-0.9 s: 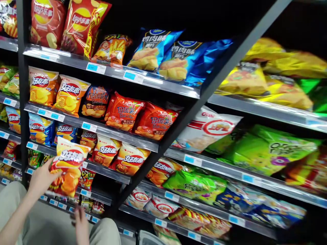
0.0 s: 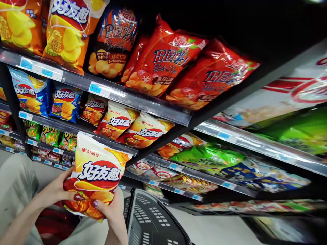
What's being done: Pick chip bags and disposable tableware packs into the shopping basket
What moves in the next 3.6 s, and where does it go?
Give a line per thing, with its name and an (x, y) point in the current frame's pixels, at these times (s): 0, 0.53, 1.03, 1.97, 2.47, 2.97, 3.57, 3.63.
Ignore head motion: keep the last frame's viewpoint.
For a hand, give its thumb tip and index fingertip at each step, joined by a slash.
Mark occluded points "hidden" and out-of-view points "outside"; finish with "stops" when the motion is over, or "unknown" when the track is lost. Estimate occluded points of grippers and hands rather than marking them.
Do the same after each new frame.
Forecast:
red, orange and white chip bag: (96, 177) (96, 178) (96, 178) (94, 195) (89, 186) (84, 179) (83, 184) (81, 186)
left hand: (79, 194)/(84, 169) (78, 193)/(84, 170) (78, 191)/(83, 174) (63, 179)/(83, 168) unknown

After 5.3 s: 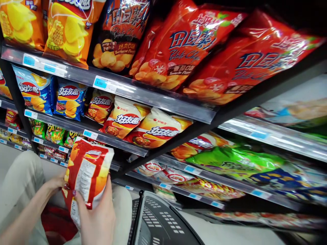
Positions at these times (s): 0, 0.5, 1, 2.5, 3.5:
red, orange and white chip bag: (88, 180) (56, 186) (88, 176) (86, 174) (77, 180)
right hand: (82, 190)/(109, 175) (37, 209)/(71, 191) (86, 194)/(101, 169) (105, 185)/(95, 169) (91, 178)/(89, 175)

